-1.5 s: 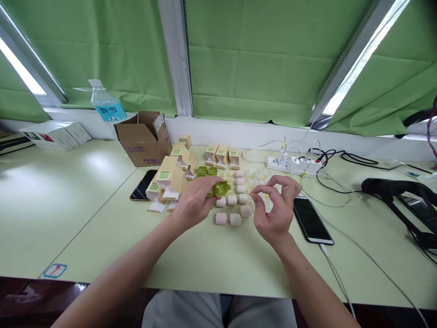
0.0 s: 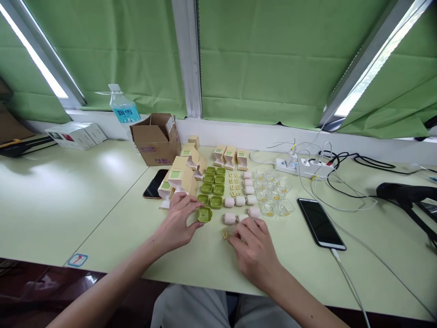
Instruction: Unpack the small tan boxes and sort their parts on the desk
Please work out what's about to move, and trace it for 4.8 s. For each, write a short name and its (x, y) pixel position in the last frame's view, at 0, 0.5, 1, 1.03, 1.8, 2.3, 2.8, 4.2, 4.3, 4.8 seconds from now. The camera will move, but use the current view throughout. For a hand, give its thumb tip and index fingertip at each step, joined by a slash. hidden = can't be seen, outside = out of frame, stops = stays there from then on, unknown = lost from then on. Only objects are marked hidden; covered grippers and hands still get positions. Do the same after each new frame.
small tan box: (193, 142) (193, 142) (193, 142) (193, 142) (197, 143) hidden hidden (246, 285) (243, 285) (248, 279)
left hand: (200, 219)/(204, 207) (196, 221)/(202, 209) (205, 195)/(209, 191) (208, 189)/(211, 185) (206, 141)/(196, 132) unknown
right hand: (240, 236)/(233, 245) (268, 254)/(262, 260) (265, 252)/(261, 262) (265, 252)/(261, 262) (265, 252)/(259, 258) (265, 251)/(258, 254) (265, 250)/(258, 253) (265, 284)/(248, 265) (262, 285)/(246, 266) (259, 264)/(242, 229)

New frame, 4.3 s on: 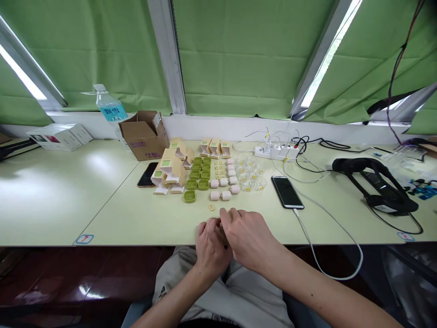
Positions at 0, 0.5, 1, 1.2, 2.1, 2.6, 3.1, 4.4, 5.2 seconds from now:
small tan box: (223, 233) (225, 228) (232, 224) (232, 223) (232, 223) (229, 222) (231, 217) (235, 212) (286, 191)
green lid with pink cylinder: hidden hidden hidden hidden (233, 221) (233, 219) (245, 196) (257, 228) (292, 214)
left hand: (226, 233)/(222, 219) (229, 232)/(226, 229) (233, 233)/(230, 225) (231, 232)/(228, 218) (235, 231)/(224, 211) (234, 231)/(223, 210) (234, 228)/(223, 208) (222, 216)/(233, 216) (251, 203)/(252, 205)
right hand: (237, 233)/(226, 223) (235, 221)/(221, 198) (257, 223)/(245, 227) (247, 226)/(233, 219) (244, 214)/(238, 209) (236, 217)/(236, 220) (250, 191)/(253, 196) (240, 230)/(243, 206) (275, 202)/(281, 195)

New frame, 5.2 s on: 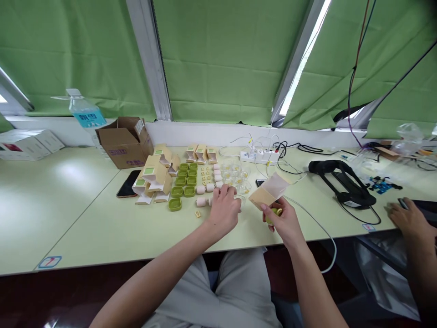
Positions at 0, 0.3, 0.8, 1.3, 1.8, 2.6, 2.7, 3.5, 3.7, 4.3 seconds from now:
small tan box: (266, 194) (255, 177) (210, 155) (215, 166) (214, 168) stops
green lid with pink cylinder: (273, 215) (261, 199) (224, 178) (221, 183) stops
left hand: (237, 208)/(238, 209) (233, 201)/(232, 186) (212, 171)/(205, 157) (209, 180)/(207, 162) (210, 176)/(209, 164) (214, 178)/(206, 166) (214, 179)/(206, 166) (213, 182)/(204, 166) (212, 181)/(205, 166) (214, 178)/(205, 165)
right hand: (258, 205)/(264, 198) (257, 187)/(257, 191) (216, 165)/(217, 163) (216, 167)/(215, 172) (215, 173)/(216, 175) stops

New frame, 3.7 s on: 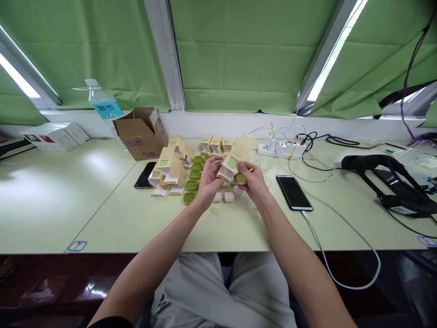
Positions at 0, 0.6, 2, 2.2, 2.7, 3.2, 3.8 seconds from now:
small tan box: (233, 162) (231, 164) hidden (214, 137) stops
green lid with pink cylinder: (241, 179) (239, 180) (246, 175) (241, 172) (221, 177) (215, 173) (216, 173)
right hand: (237, 161)/(237, 169) (234, 165)/(233, 170) (244, 157)/(241, 165) (242, 163)/(241, 162) (227, 173)/(228, 167) (222, 177)/(223, 165) (223, 179)/(215, 167)

